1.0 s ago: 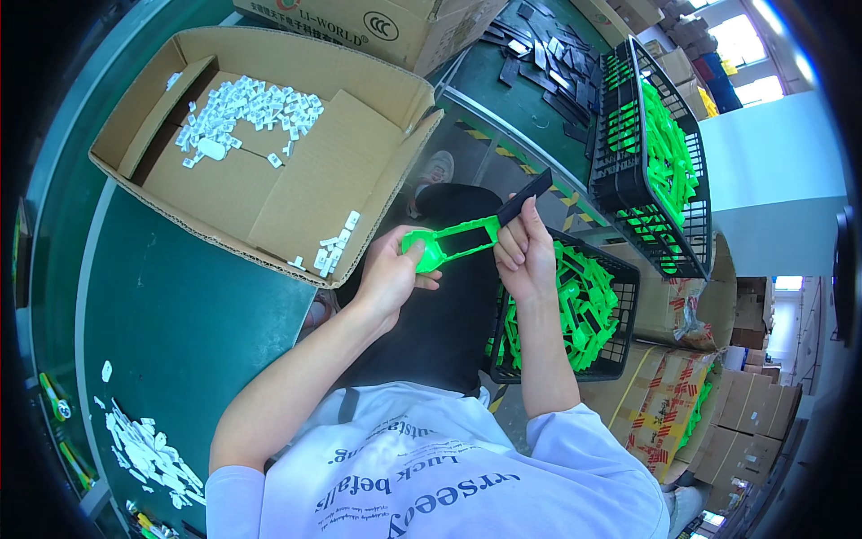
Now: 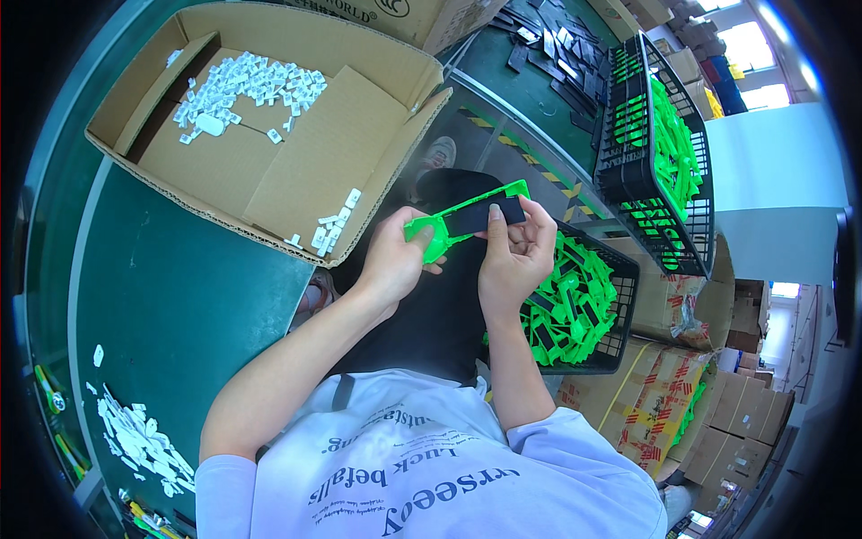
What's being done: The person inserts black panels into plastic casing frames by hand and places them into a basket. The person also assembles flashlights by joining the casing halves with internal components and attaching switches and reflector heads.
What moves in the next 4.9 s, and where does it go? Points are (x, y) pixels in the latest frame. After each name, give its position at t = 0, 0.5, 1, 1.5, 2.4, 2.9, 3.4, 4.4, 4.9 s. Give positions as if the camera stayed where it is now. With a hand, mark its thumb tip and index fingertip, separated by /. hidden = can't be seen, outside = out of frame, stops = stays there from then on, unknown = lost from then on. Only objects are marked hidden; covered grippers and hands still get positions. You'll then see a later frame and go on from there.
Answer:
green plastic casing frame: (465, 220) (456, 219) (470, 226) (471, 239) (552, 299) (672, 263) (672, 263) hidden hidden
black rectangular panel: (483, 216) (471, 215) (480, 222) (480, 238) (550, 301) (672, 262) (672, 262) hidden hidden
green plastic casing frame: hidden hidden hidden hidden hidden hidden hidden (626, 154) (479, 231)
green plastic casing frame: hidden hidden hidden hidden hidden hidden hidden (595, 158) (446, 217)
left hand: (431, 226)/(437, 228) (418, 224)/(424, 229) (424, 221)/(432, 226) (455, 240)/(431, 241) (469, 248)/(443, 227) (449, 270)/(440, 262) (455, 280)/(447, 273) (451, 233)/(458, 234) (445, 236)/(454, 226)
right hand: (493, 210)/(516, 199) (482, 212)/(504, 202) (508, 219)/(530, 207) (507, 242)/(521, 248) (535, 316)/(533, 333) outside (731, 529)/(732, 533) (616, 185)/(616, 172) (449, 283)/(446, 274)

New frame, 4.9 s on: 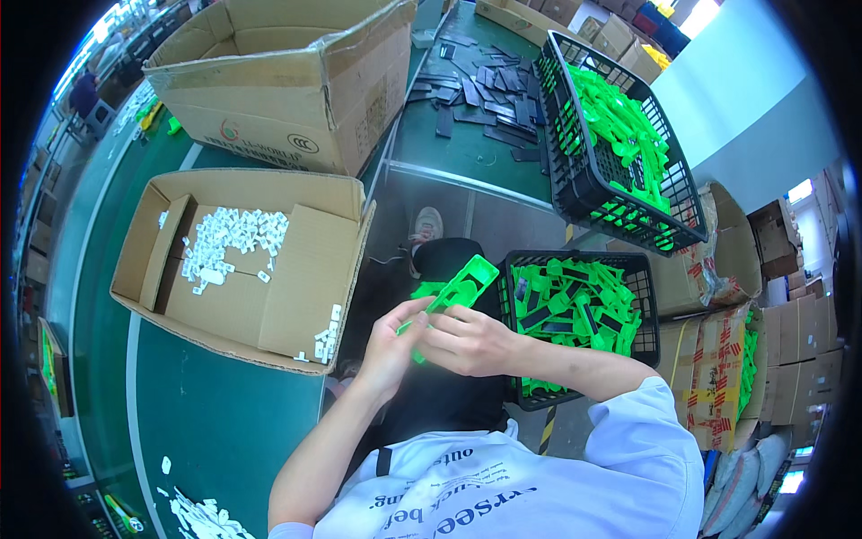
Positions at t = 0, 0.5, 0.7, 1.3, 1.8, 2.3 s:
green plastic casing frame: (453, 299) (472, 369) (480, 362) (456, 333) (439, 303) (424, 283)
green plastic casing frame: (428, 292) (394, 303) (394, 303) (394, 303) hidden hidden
black rectangular panel: (528, 154) (528, 154) (528, 154) (510, 155) (498, 148) (436, 268)
left hand: (424, 314)/(433, 302) (469, 369)/(472, 359) (468, 375)/(469, 351) (444, 345)/(441, 325) (421, 314)/(423, 314) (409, 298)/(414, 294)
right hand: (440, 352)/(433, 346) (473, 333)/(464, 326) (486, 284)/(482, 278) (520, 164)/(514, 151) (501, 150)/(508, 135) (455, 256)/(477, 224)

